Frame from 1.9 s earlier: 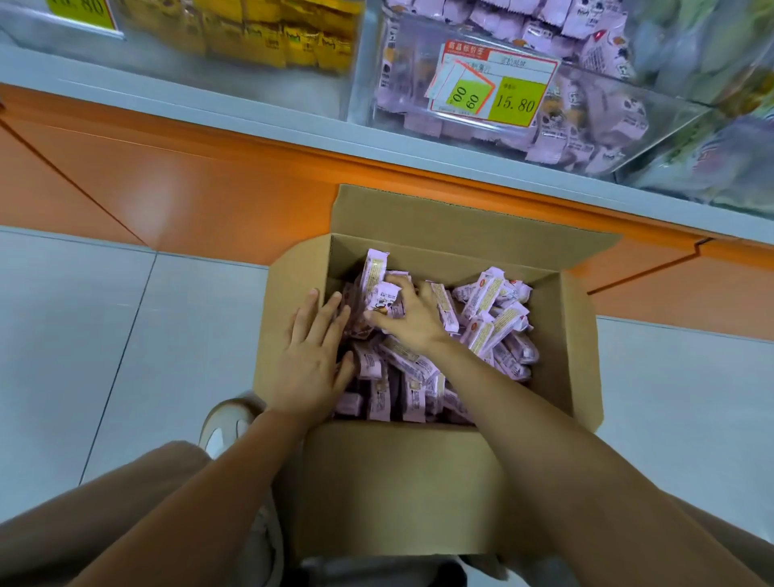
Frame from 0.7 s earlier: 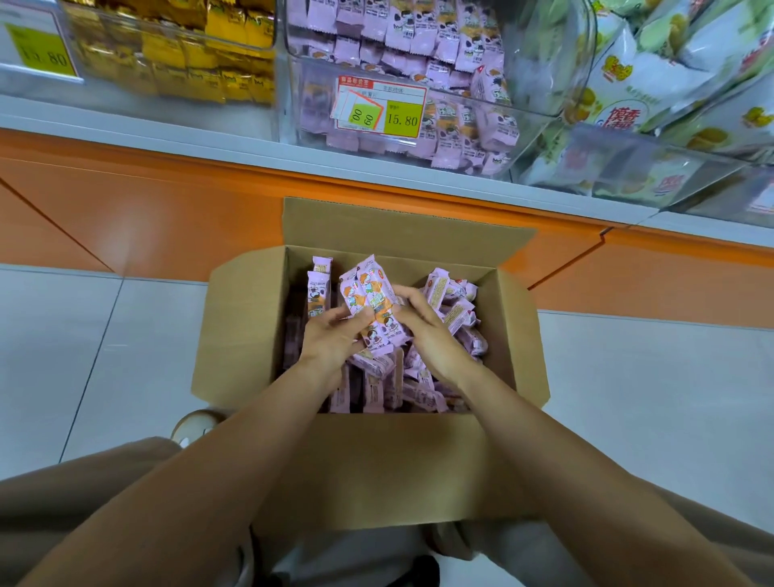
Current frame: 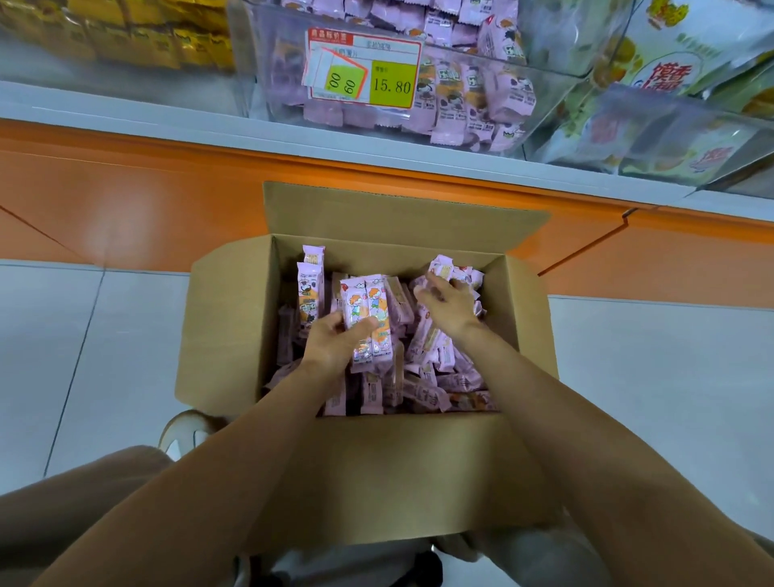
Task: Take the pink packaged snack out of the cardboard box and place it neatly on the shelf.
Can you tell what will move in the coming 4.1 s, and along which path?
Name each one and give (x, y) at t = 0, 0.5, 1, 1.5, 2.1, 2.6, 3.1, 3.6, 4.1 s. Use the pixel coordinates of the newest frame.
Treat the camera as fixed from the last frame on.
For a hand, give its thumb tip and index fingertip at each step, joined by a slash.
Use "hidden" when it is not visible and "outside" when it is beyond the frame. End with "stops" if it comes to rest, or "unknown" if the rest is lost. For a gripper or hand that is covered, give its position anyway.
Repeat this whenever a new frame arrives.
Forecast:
pair of pink snack packets: (366, 320) (364, 314) (355, 311) (347, 310) (347, 286) (294, 147) (297, 99) (388, 114) outside
pink snack packet: (437, 274) (428, 277) (384, 275) (387, 292) (393, 277) outside hidden hidden hidden
left hand: (377, 323)/(374, 320) (378, 313)/(367, 321) (364, 312)/(359, 311) (361, 309)/(354, 311) (367, 281)/(360, 289) (309, 135)/(312, 129) (301, 82)/(304, 74) (412, 90)/(409, 86) (348, 151)/(370, 15)
right hand: (417, 289)/(424, 275) (426, 290)/(433, 277) (390, 290)/(397, 274) (397, 302)/(396, 288) (406, 301)/(407, 277) outside (486, 46)/(529, 47) (364, 4)/outside outside

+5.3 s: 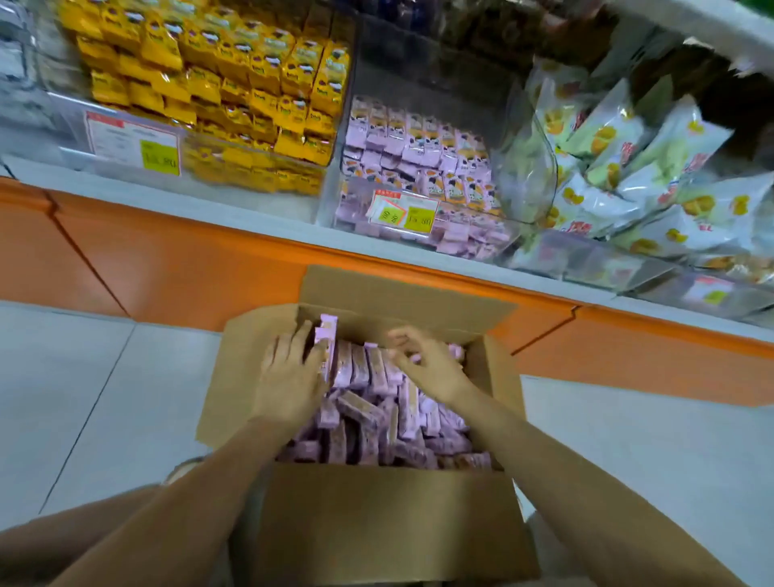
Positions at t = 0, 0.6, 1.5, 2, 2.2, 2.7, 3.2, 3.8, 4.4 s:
pair of pink snack packets: hidden (373, 363) (377, 358) (332, 347) (312, 347) (311, 348) (299, 351) (326, 341) (341, 345)
pink snack packets: hidden hidden hidden hidden (364, 363) (368, 366) (349, 358) (360, 335) (395, 328)
left hand: (317, 379)/(317, 350) (316, 388)/(315, 360) (370, 365)/(365, 358) (339, 356)/(338, 347) (318, 353)/(317, 350) (316, 352)/(316, 348) (305, 358)/(306, 351) (336, 348)/(337, 347) (357, 356)/(359, 344)
right hand: (393, 352)/(388, 341) (372, 384)/(374, 350) (391, 370)/(377, 356) (359, 358)/(350, 350) (359, 369)/(360, 350) (371, 376)/(372, 367) (336, 367)/(365, 351) (366, 361)/(351, 349) (379, 352)/(379, 331)

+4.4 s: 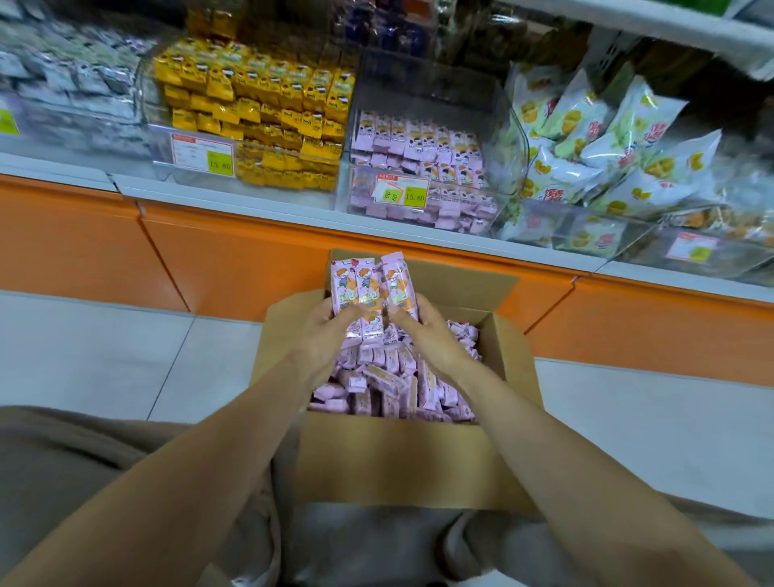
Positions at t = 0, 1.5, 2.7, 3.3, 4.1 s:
pair of pink snack packets: (357, 299) (331, 150) (394, 111) (397, 112) (381, 137)
pink snack packets: (400, 287) (400, 140) hidden hidden hidden
left hand: (370, 306)/(372, 300) (343, 159)/(344, 149) (359, 180)/(348, 131) (352, 180)/(346, 131) (350, 178)/(346, 130)
right hand: (388, 304)/(389, 293) (401, 145)/(424, 156) (408, 86)/(413, 88) (415, 90)/(422, 92) (378, 118)/(383, 115)

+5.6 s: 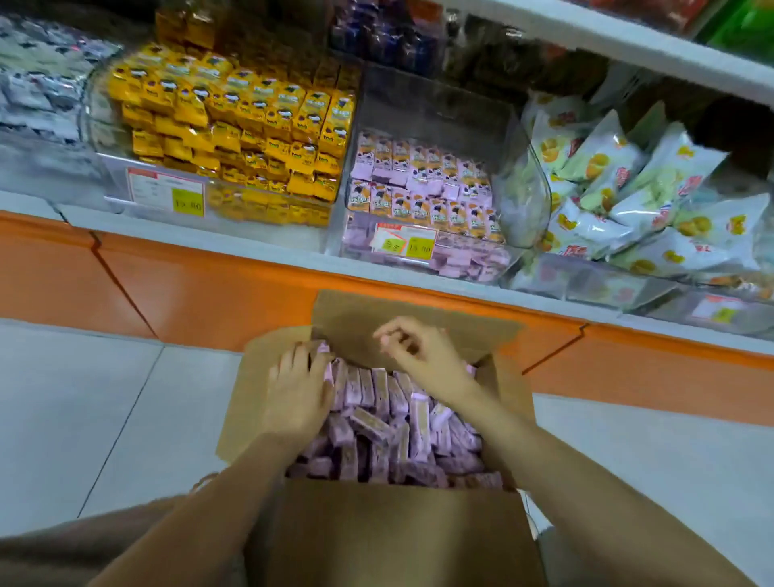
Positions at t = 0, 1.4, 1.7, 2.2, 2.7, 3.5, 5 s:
pink snack packet: (370, 425) (351, 408) (332, 406) (307, 399) (294, 405) (341, 417) (371, 409)
pink snack packet: hidden (331, 442) (331, 442) (331, 442) (331, 433) (366, 419) (390, 412)
left hand: (328, 381)/(321, 363) (306, 423)/(310, 418) (324, 399)/(326, 409) (312, 402)/(307, 386) (299, 402)/(299, 401) (357, 418)/(344, 412) (394, 422)/(389, 413)
right hand: (385, 339)/(378, 339) (362, 411)/(360, 402) (345, 403)/(334, 397) (332, 404)/(329, 399) (336, 443)/(342, 445) (369, 442)/(368, 415) (416, 396)/(410, 391)

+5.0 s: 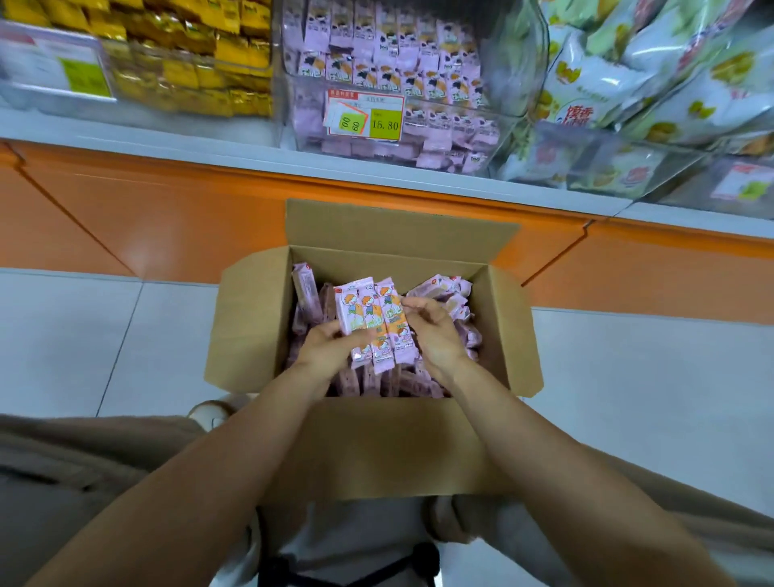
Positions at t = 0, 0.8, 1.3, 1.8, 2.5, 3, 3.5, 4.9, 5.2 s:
pink snack packet: (352, 323) (297, 219) outside outside outside (370, 15) (367, 5) stops
pink snack packet: (375, 327) (336, 206) outside (333, 5) (327, 5) stops
pink snack packet: (397, 320) (365, 211) outside hidden hidden (348, 8) stops
pink snack packet: hidden hidden hidden hidden hidden hidden (366, 339) (391, 362) (387, 337)
left hand: (380, 336)/(375, 329) (348, 233)/(338, 228) outside/(268, 26) outside (306, 0)/outside (315, 63)/outside (290, 181)/(285, 122) (304, 355)/(301, 341) (370, 348)/(361, 327)
right hand: (403, 310)/(396, 306) (343, 253)/(367, 180) outside/(375, 5) (322, 7)/outside outside (354, 2)/(370, 5) (347, 81)/(335, 70) (394, 347)/(390, 336) (389, 305)/(405, 321)

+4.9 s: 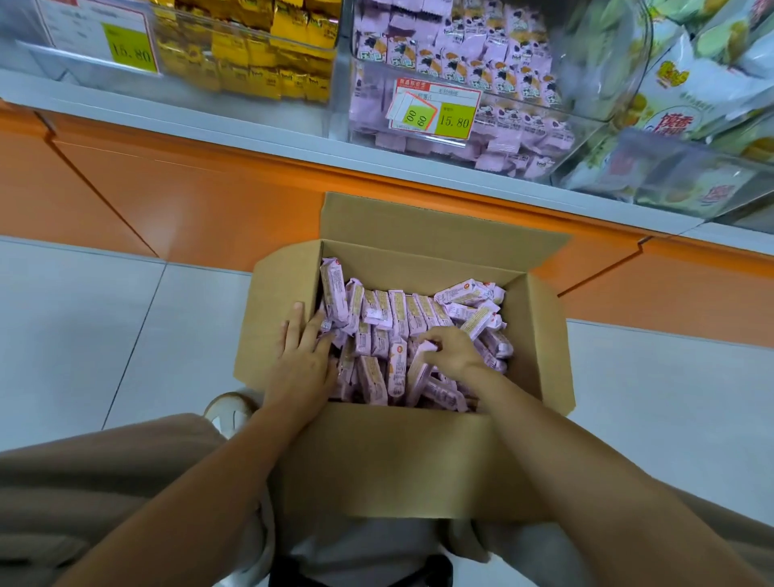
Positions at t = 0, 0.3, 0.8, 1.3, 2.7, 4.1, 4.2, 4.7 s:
pink snack packet: (420, 370) (421, 346) (402, 332) (371, 329) (511, 26) outside stops
pink snack packet: (397, 368) (397, 366) (399, 362) (400, 359) (555, 14) (489, 2) stops
pink snack packet: (373, 380) (373, 380) (373, 380) (373, 380) (373, 380) (373, 380) (373, 380) (375, 354)
left hand: (331, 357)/(327, 341) (403, 357)/(393, 332) (399, 345)/(399, 342) (374, 344)/(368, 339) (449, 93)/(451, 61) (336, 316)/(328, 282) (329, 340)/(319, 313) (335, 338)/(337, 316)
right hand: (423, 354)/(418, 341) (424, 312)/(438, 329) (421, 297)/(419, 308) (398, 353)/(410, 343) (525, 76)/(560, 21) (403, 254)/(393, 243) (381, 308)/(380, 294) (382, 363)/(380, 346)

